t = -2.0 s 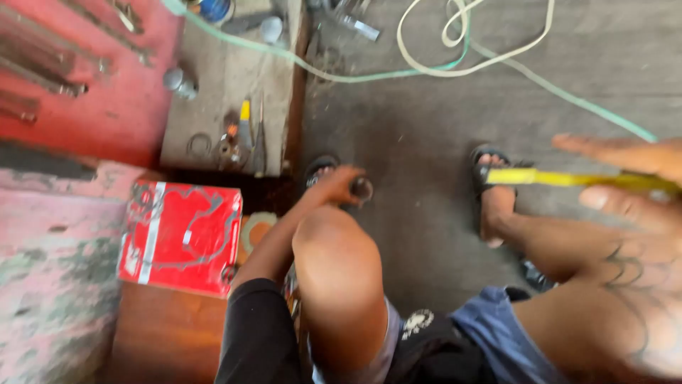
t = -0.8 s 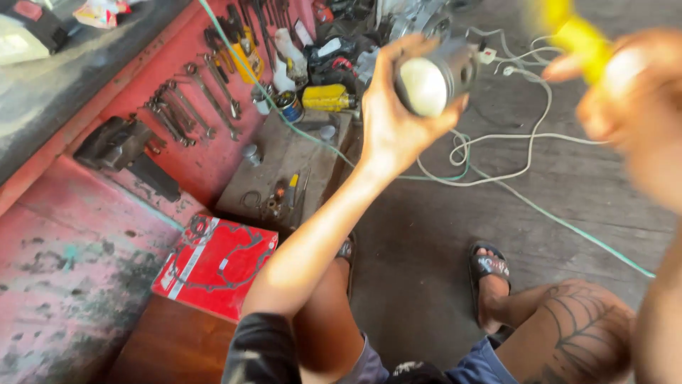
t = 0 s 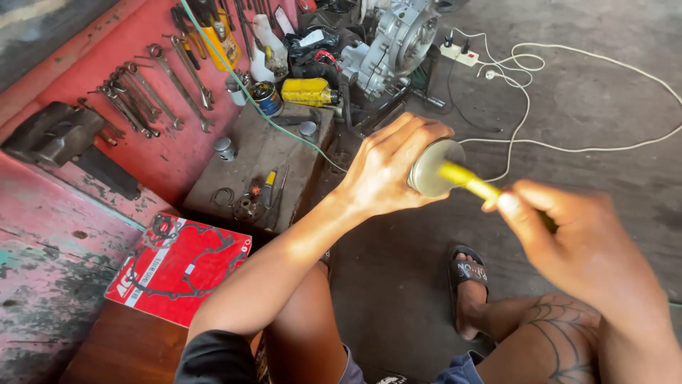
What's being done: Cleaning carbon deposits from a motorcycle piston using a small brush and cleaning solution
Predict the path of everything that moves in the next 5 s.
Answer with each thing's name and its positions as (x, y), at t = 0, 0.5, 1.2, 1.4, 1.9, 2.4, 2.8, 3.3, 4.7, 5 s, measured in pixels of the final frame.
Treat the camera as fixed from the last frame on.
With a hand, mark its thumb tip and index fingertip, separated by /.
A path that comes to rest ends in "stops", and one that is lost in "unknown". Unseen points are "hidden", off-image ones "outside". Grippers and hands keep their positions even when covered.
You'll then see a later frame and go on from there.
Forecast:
silver motorcycle piston: (435, 169) (429, 164) (415, 161) (409, 158) (401, 155) (404, 161) (409, 163) (409, 169) (426, 181) (427, 168)
small yellow-handled brush: (494, 196) (486, 188) (499, 173) (513, 139) (485, 151) (479, 178) (484, 186) (512, 190) (542, 198) (537, 190)
left hand: (461, 184)/(448, 135) (420, 146)/(442, 126) (443, 163)/(437, 108) (421, 149)/(429, 100) (376, 101)/(434, 110) (392, 108)/(435, 130) (384, 107)/(436, 136) (371, 114)/(437, 135) (412, 149)/(456, 154) (448, 210)/(447, 149)
right hand: (510, 201)/(491, 214) (497, 199)/(482, 217) (508, 159)/(488, 181) (519, 144)/(500, 174) (493, 159)/(482, 179) (479, 176)/(512, 212) (480, 181)/(506, 213) (505, 186)/(510, 204) (542, 190)/(527, 210) (531, 184)/(519, 197)

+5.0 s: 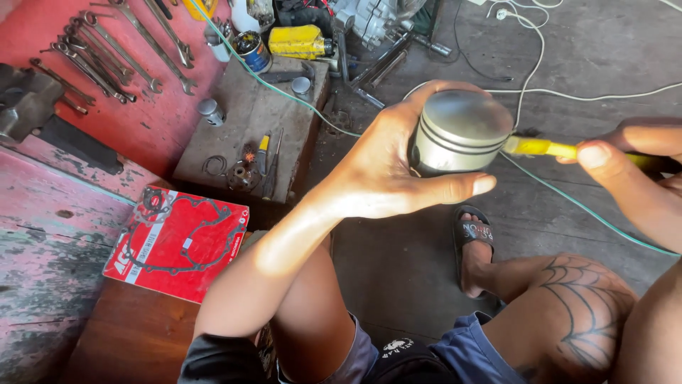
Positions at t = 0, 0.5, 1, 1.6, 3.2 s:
small yellow-handled brush: (586, 154) (552, 164) (563, 160) (570, 161) (545, 130)
left hand: (487, 187)/(488, 108) (492, 176)/(473, 99) (493, 189)/(501, 134) (496, 193)/(507, 138) (496, 160)/(478, 109)
right hand: (581, 147)/(560, 162) (544, 156)/(618, 210) (549, 155)/(560, 157) (551, 155)/(575, 163) (526, 117)/(616, 160)

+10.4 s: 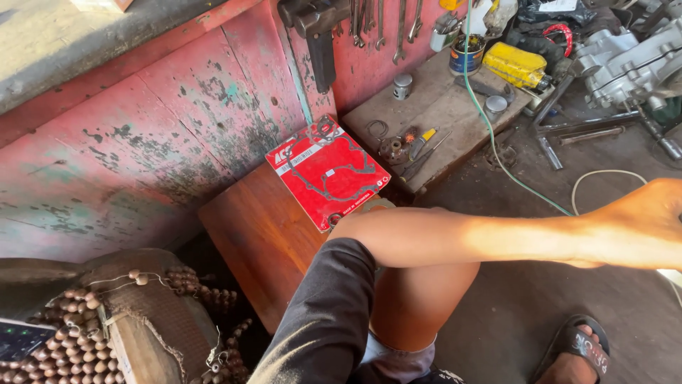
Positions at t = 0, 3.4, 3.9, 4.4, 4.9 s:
silver motorcycle piston: (673, 277) (666, 292) (668, 293) outside outside
left hand: outside outside outside/(679, 250) outside outside

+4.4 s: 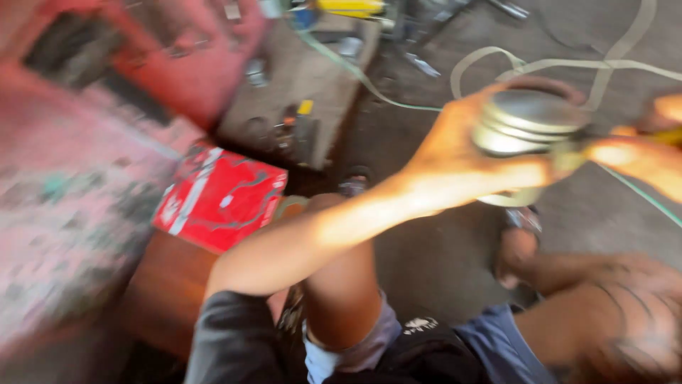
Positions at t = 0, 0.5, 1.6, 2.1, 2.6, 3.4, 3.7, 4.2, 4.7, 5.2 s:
silver motorcycle piston: (526, 137) (541, 130) (577, 129) (582, 126) (535, 122) (536, 134) (546, 134) (539, 139) stops
small yellow-handled brush: hidden outside outside outside (652, 140) outside outside (677, 152) (669, 154) (678, 151)
left hand: (556, 173)/(571, 104) (587, 165)/(596, 96) (619, 179)/(636, 106) (633, 176)/(638, 99) (579, 159)/(585, 92) (577, 171)/(587, 104) (588, 180)/(603, 105) (572, 185)/(591, 114) (568, 186)/(585, 115) (571, 180)/(585, 112)

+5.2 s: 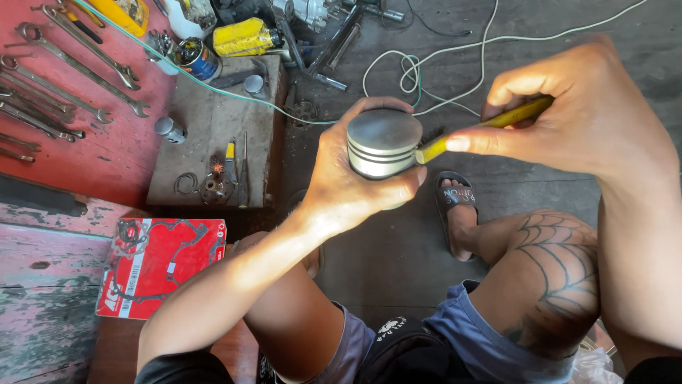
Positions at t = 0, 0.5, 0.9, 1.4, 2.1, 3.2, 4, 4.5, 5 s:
silver motorcycle piston: (384, 146) (382, 146) (388, 153) (384, 151) (377, 145) (386, 147) (382, 148) (390, 150) (396, 153)
small yellow-handled brush: (484, 128) (480, 128) (471, 137) (483, 123) (482, 116) (483, 122) (468, 134) (509, 109) (499, 117)
left hand: (422, 172)/(410, 118) (422, 169)/(408, 115) (429, 176)/(416, 125) (424, 174)/(411, 120) (421, 170)/(406, 112) (425, 168)/(412, 117) (423, 170)/(408, 117) (423, 174)/(413, 110) (428, 183)/(426, 124)
right hand: (446, 143)/(511, 142) (443, 140)/(499, 139) (437, 151)/(492, 150) (448, 137)/(492, 135) (446, 131)/(490, 125) (446, 140)/(482, 119) (435, 154)/(455, 121) (474, 120)/(490, 100) (471, 136)/(489, 122)

